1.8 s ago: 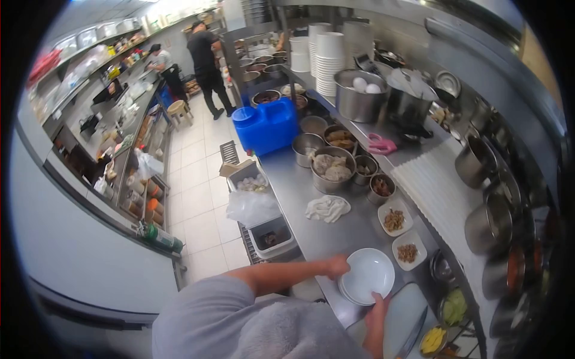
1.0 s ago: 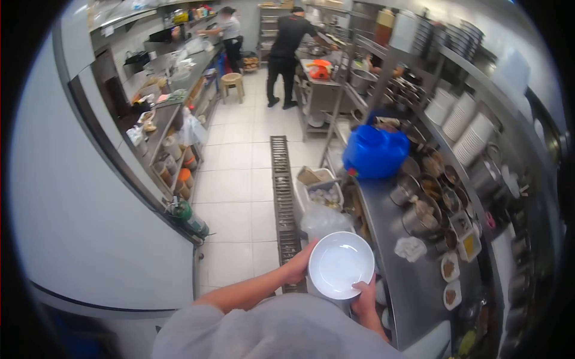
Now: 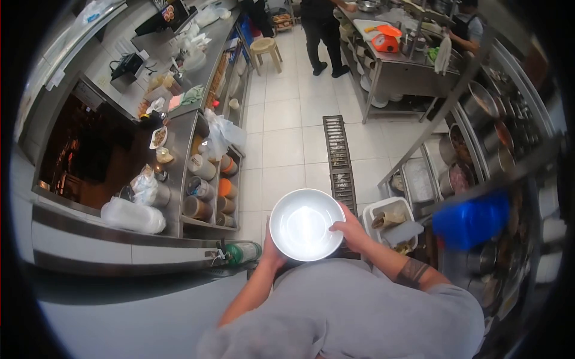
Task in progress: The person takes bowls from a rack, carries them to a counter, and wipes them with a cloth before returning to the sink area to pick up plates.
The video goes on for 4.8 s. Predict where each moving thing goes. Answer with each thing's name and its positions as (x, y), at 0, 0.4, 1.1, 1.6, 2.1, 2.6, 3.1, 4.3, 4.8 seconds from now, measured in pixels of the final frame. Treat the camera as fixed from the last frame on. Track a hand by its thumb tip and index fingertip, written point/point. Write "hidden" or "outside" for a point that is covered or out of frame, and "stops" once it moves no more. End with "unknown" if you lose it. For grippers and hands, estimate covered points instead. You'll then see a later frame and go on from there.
stack of white bowls: (306, 224) (286, 148) (315, 81) (325, 64) (346, 77) (359, 77) (366, 79) stops
left hand: (271, 216)/(293, 211) (253, 137)/(274, 139) (302, 71)/(305, 82) (317, 58)/(319, 65) (342, 70)/(344, 75) (354, 73)/(356, 75) (365, 74)/(366, 75) (365, 74)/(365, 79) unknown
right hand: (333, 228)/(330, 201) (305, 153)/(308, 137) (328, 83)/(331, 82) (333, 66)/(335, 71) (350, 81)/(351, 86) (364, 80)/(365, 82) (371, 80)/(372, 80) (374, 89)/(377, 89) unknown

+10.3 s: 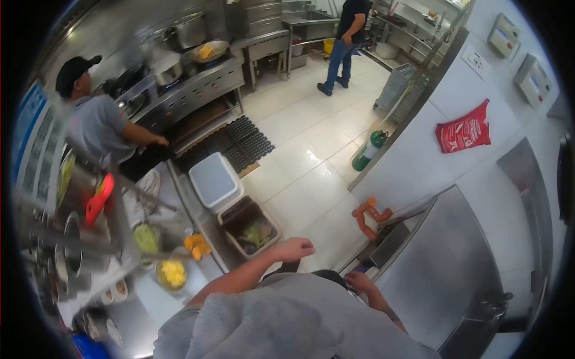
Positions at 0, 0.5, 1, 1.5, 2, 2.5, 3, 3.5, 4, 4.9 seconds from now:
left hand: (313, 249)/(309, 249) (275, 166)/(268, 170) (297, 149)/(295, 153) (305, 71)/(300, 75) (343, 67)/(339, 69) (359, 58)/(363, 60) (384, 46)/(382, 48) (373, 44)/(371, 46) (400, 41)/(398, 43) (434, 35)/(435, 37)
right hand: (346, 276)/(347, 274) (368, 209)/(368, 214) (365, 127)/(364, 132) (365, 132)/(364, 135) (381, 85)/(381, 89) (388, 79)/(388, 83) (390, 64)/(388, 66) (414, 56)/(413, 58) (409, 68)/(409, 69) (439, 42)/(439, 43)

